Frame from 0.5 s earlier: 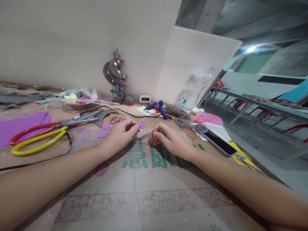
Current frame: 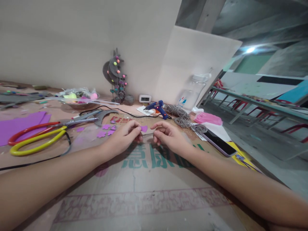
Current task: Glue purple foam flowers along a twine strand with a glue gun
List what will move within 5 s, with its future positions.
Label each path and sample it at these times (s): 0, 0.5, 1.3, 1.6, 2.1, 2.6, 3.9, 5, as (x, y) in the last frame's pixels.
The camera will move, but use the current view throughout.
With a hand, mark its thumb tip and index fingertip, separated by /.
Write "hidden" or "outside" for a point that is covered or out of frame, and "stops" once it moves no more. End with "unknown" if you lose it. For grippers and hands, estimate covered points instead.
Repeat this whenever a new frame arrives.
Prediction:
small purple foam flower: (144, 129) (143, 129) (141, 125) (142, 127) (143, 129) (144, 131) (138, 125) (138, 125)
gray twine strand: (148, 133) (151, 129) (150, 134) (150, 136) (157, 127) (159, 136) hidden hidden
blue hot glue gun: (158, 108) (158, 108) (158, 108) (158, 108) (158, 108) (156, 106) (163, 130) (161, 132)
left hand: (142, 128)/(142, 133) (140, 127)/(140, 133) (138, 125)/(139, 129) (139, 127)/(140, 131) (139, 129)/(138, 133) (140, 130)/(139, 135) (134, 125)/(133, 129) (134, 125)/(134, 129)
right hand: (153, 132)/(152, 130) (171, 110)/(170, 110) (154, 137)/(151, 134) (155, 131)/(153, 133) (168, 118)/(167, 112) (156, 113)/(159, 110) (160, 136)/(162, 137) (158, 137)/(159, 135)

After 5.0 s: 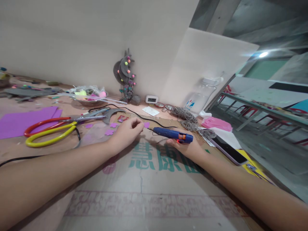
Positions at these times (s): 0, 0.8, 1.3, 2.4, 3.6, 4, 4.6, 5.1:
gray twine strand: hidden hidden hidden (162, 138) (155, 135) stops
blue hot glue gun: (172, 135) (173, 134) (173, 134) (186, 115) (168, 110) stops
right hand: (166, 140)/(167, 138) (166, 138)/(168, 136) (167, 138)/(169, 137) (180, 118)/(175, 124) (162, 135)/(159, 135) (158, 143)/(157, 144) (159, 139)/(155, 135) (158, 141)/(156, 140)

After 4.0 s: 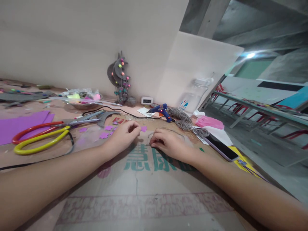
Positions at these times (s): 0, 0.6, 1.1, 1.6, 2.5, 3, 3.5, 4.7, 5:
small purple foam flower: (143, 129) (143, 129) (144, 130) (143, 129) (144, 130) (151, 147) (150, 144) stops
left hand: (140, 129)/(140, 132) (139, 130)/(139, 134) (141, 130)/(140, 134) (141, 129)/(139, 134) (144, 129)/(143, 133) (149, 143)/(148, 148) stops
right hand: (153, 144)/(152, 145) (154, 140)/(149, 136) (152, 141)/(151, 141) (159, 130)/(156, 130) (155, 140)/(153, 142) (154, 141)/(151, 141) (156, 134)/(154, 136) (157, 133)/(152, 124) (153, 138)/(149, 135)

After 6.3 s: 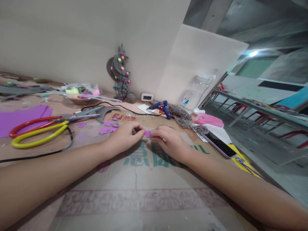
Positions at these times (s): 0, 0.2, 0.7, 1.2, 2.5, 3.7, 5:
left hand: (143, 132)/(143, 136) (144, 133)/(142, 136) (144, 134)/(144, 137) (145, 133)/(144, 136) (147, 131)/(145, 135) (148, 136)/(144, 140) (147, 137)/(143, 142)
right hand: (153, 137)/(151, 137) (153, 137)/(150, 137) (155, 136)/(151, 136) (153, 137)/(151, 130) (152, 131)/(154, 138) (157, 126)/(159, 126) (154, 130)/(153, 135)

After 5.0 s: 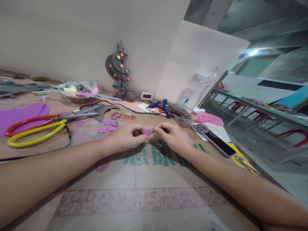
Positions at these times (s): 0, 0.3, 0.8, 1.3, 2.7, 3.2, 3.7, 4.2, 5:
left hand: (147, 136)/(143, 141) (147, 139)/(143, 143) (148, 133)/(144, 138) (150, 138)/(147, 142) (148, 129)/(144, 134) (148, 129)/(144, 132) (147, 130)/(147, 130) (147, 130)/(146, 133) (144, 126)/(147, 125)
right hand: (154, 128)/(153, 134) (153, 130)/(153, 135) (152, 130)/(151, 135) (150, 131)/(154, 136) (151, 131)/(150, 136) (151, 132)/(149, 133) (151, 132)/(149, 135) (150, 134)/(148, 134) (151, 132)/(150, 135)

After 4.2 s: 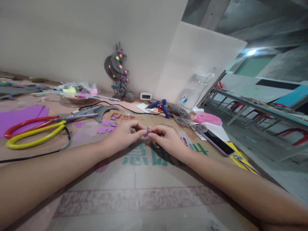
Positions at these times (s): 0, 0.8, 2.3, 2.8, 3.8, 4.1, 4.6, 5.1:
small purple foam flower: (146, 134) (147, 133) (148, 132) (147, 132) (145, 127) stops
gray twine strand: (148, 130) (146, 128) (148, 127) (146, 126) (156, 129) (156, 128) (153, 132) (152, 132)
pink thread snips: (184, 141) (184, 141) (184, 141) hidden hidden hidden (156, 126) (156, 127)
left hand: (146, 130)/(145, 133) (143, 126)/(146, 125) (146, 130)/(143, 130) (147, 133)/(146, 137) (145, 129)/(145, 131) (145, 129)/(144, 131) (146, 129)/(143, 132) (146, 131)/(144, 134)
right hand: (149, 134)/(147, 134) (150, 132)/(149, 135) (150, 130)/(151, 133) (155, 129)/(153, 129) (169, 135)/(169, 135) (166, 123)/(157, 115) (161, 129)/(153, 123) (159, 130)/(153, 124)

